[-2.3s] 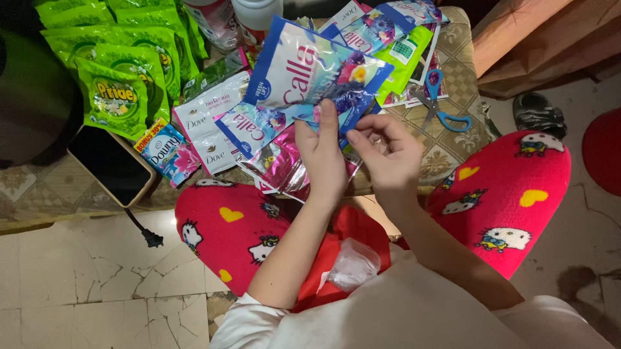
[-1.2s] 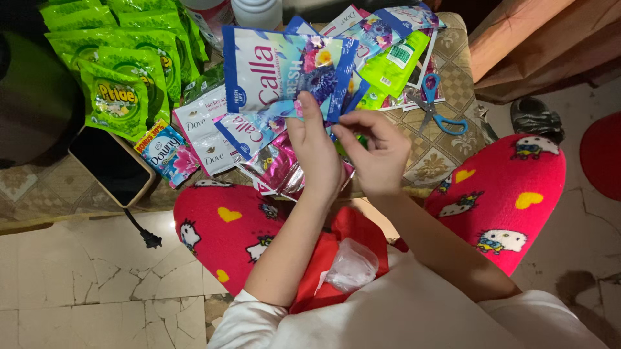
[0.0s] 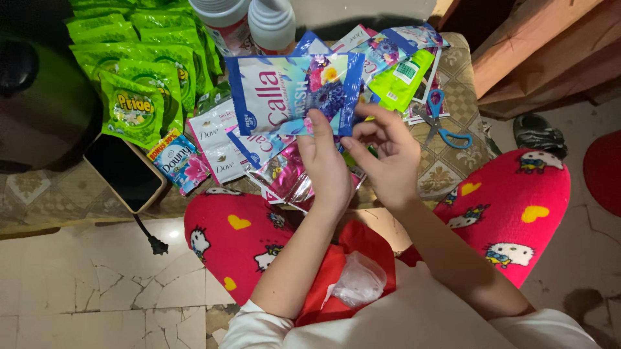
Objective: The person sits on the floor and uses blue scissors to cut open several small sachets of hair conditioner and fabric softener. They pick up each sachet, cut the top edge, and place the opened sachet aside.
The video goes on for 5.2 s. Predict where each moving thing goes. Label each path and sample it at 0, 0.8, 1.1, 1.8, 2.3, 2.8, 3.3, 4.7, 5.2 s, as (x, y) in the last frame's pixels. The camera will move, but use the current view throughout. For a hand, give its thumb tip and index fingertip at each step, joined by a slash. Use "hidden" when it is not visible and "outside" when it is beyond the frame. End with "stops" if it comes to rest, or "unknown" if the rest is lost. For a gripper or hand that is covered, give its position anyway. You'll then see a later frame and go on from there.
blue Calla sachets: (295, 95) (307, 95) (309, 98) (316, 92) (317, 92) (315, 92) (319, 90) (318, 88) (332, 108)
left hand: (314, 120)/(332, 112) (321, 111)/(340, 119) (322, 116)/(339, 122) (322, 118)/(332, 110) (326, 118)/(333, 103) (324, 116)/(333, 103) (329, 117)/(334, 104) (328, 116)/(331, 103) (334, 112)/(333, 101)
right hand: (347, 144)/(361, 107) (360, 151)/(369, 129) (358, 143)/(364, 134) (354, 155)/(360, 148) (356, 152)/(364, 136) (355, 153)/(363, 139) (352, 153)/(364, 134) (354, 143)/(352, 141) (359, 156)/(351, 158)

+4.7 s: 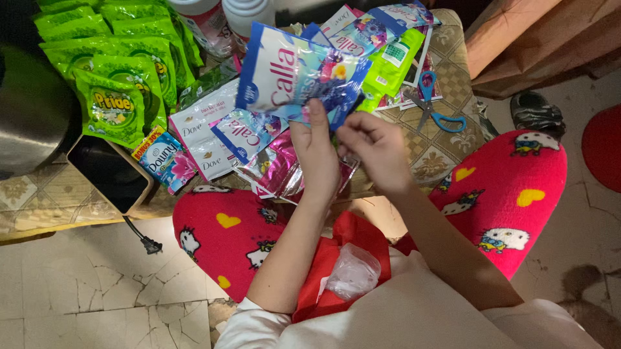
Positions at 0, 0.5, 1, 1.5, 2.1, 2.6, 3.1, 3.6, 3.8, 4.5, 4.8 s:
blue Calla sachets: (303, 76) (318, 97) (353, 102) (357, 119) (381, 121) (367, 113) (370, 114) (348, 113) (332, 107) (348, 111) (460, 98)
blue Calla sachet: hidden hidden hidden hidden hidden (478, 105) (380, 101) (393, 110) (391, 105) (399, 107) (399, 107)
left hand: (313, 105)/(317, 92) (320, 101)/(319, 89) (343, 107)/(346, 106) (350, 103)/(344, 104) (378, 136)/(384, 124) (367, 118)/(376, 114) (373, 114)/(372, 96) (333, 113)/(355, 103) (305, 103)/(340, 92) (342, 113)/(345, 98) (392, 140)/(381, 139)
right hand: (343, 132)/(341, 130) (349, 145)/(341, 148) (368, 94)/(369, 81) (360, 114)/(359, 103) (390, 116)/(388, 96) (451, 105)/(439, 99) (385, 107)/(407, 78) (405, 88)/(432, 60) (381, 91)/(414, 49) (387, 72)/(382, 64) (467, 92)/(453, 95)

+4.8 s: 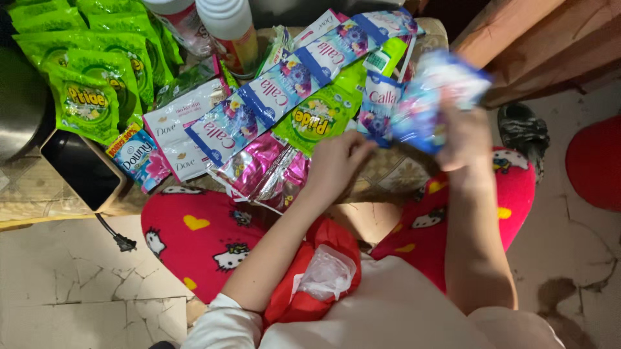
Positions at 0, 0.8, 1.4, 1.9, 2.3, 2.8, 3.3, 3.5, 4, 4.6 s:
blue Calla sachets: (437, 102) (383, 131) (382, 132) (389, 126) (361, 126) (342, 136) (335, 137) (326, 130) (330, 126) (329, 125)
blue Calla sachet: (381, 109) (353, 122) (356, 129) hidden hidden hidden hidden hidden (300, 117) (296, 117)
Downy sachet: (140, 158) (140, 158) (140, 144) (373, 113) (384, 129) (348, 145) (366, 143) (367, 135) (407, 124) (421, 126)
left hand: (370, 143)/(361, 142) (246, 144)/(261, 134) (153, 153)/(152, 155) (347, 143)/(358, 121) (366, 140)/(350, 111) (342, 166)/(353, 140) (350, 158)/(355, 137) (340, 136)/(350, 125) (332, 128)/(334, 110) (329, 127)/(334, 109)
right hand: (443, 96)/(430, 99) (380, 127)/(373, 111) (392, 121)/(379, 109) (419, 96)/(379, 94) (385, 107)/(370, 101) (378, 105)/(408, 59) (371, 112)/(414, 71) (382, 108)/(378, 93) (433, 72)/(421, 68) (443, 70)/(430, 64)

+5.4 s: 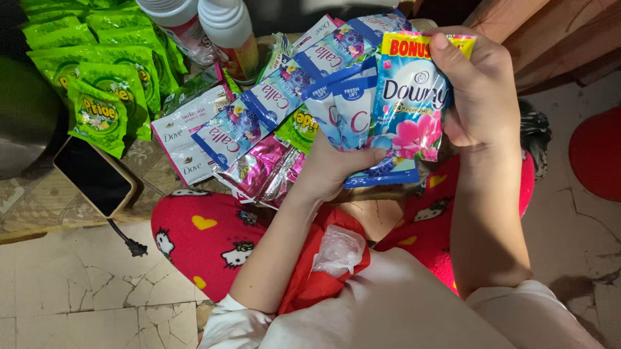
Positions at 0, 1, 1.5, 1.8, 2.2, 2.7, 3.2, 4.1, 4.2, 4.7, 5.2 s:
blue Calla sachets: (359, 131) (337, 131) (350, 138) (352, 143) (347, 137) (335, 131) (299, 127) (219, 164) (188, 177) (81, 215) (159, 164)
blue Calla sachet: (328, 114) (298, 122) (304, 129) (302, 133) (295, 130) (279, 129) (284, 127) (199, 166) (160, 181) (62, 228) (145, 167)
Downy sachet: (417, 97) (482, 100) (491, 81) (497, 87) (511, 92) (487, 98) (328, 124) (221, 152) (189, 163) (63, 203) (158, 157)
left hand: (380, 155)/(374, 117) (347, 158)/(343, 118) (354, 169)/(355, 129) (356, 176)/(355, 132) (353, 163)/(352, 127) (345, 152)/(332, 117) (334, 141)/(321, 121) (225, 155)/(220, 140) (188, 173)/(185, 157) (79, 212)/(64, 203) (163, 161)/(118, 159)
right hand: (442, 37)/(426, 37) (483, 8)/(469, 60) (485, 16)/(481, 37) (495, 18)/(489, 39) (509, 24)/(501, 40) (474, 21)/(445, 47) (342, 73)/(340, 68) (215, 135)/(217, 114) (184, 150)/(190, 113) (150, 184)/(146, 169) (189, 163)/(181, 160)

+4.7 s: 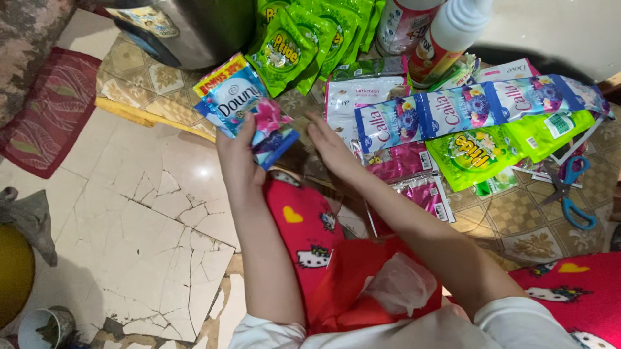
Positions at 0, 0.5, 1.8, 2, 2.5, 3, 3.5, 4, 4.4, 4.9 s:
blue Calla sachets: (243, 118) (303, 109) stops
blue Calla sachet: (233, 121) (296, 106) hidden hidden hidden hidden hidden hidden hidden hidden
Downy sachet: (243, 102) (312, 103) (320, 106) stops
long strip of Calla sachets: (474, 105) (474, 105) (485, 108) (513, 121) (511, 143) (541, 149) (514, 163) (521, 186) (521, 190) (516, 174)
left hand: (253, 116)/(242, 102) (313, 109)/(280, 88) (518, 114)/(533, 84) (527, 119)/(560, 90) (488, 165)/(522, 146) (571, 164)/(570, 116) (527, 162)/(519, 147) (598, 162)/(575, 160) (602, 156)/(558, 159) (530, 165)/(523, 153)
right hand: (308, 123)/(304, 108) (338, 122)/(327, 115) (620, 189)/outside (619, 165)/(596, 153) (595, 163)/(613, 140) (613, 167)/outside outside (569, 169)/(584, 180) (577, 174)/(589, 176) outside/(620, 179)

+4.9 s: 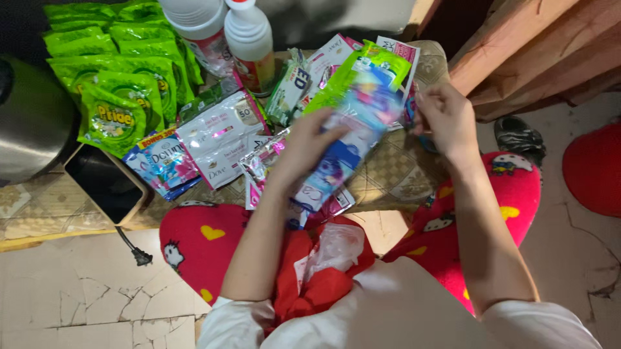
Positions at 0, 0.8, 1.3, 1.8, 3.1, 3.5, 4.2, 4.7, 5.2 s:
long strip of Calla sachets: (344, 141) (317, 131) (313, 142) (335, 126) (340, 137) (340, 137) (340, 136) (344, 135) (355, 143)
blue-handled scissors: (424, 136) (414, 129) (425, 118) (417, 160) (397, 154) (399, 154) (396, 156) (399, 160) (403, 162)
left hand: (348, 129)/(344, 120) (324, 127)/(311, 88) (322, 125)/(323, 79) (339, 136)/(361, 69) (353, 137)/(375, 77) (353, 139)/(377, 80) (351, 142)/(376, 78) (350, 146)/(381, 81) (359, 150)/(390, 86)
right hand: (425, 101)/(423, 104) (426, 133)/(412, 112) (432, 122)/(426, 103) (409, 189)/(394, 152) (416, 166)/(381, 155) (420, 165)/(379, 156) (410, 168)/(382, 159) (408, 172)/(385, 163) (428, 175)/(384, 170)

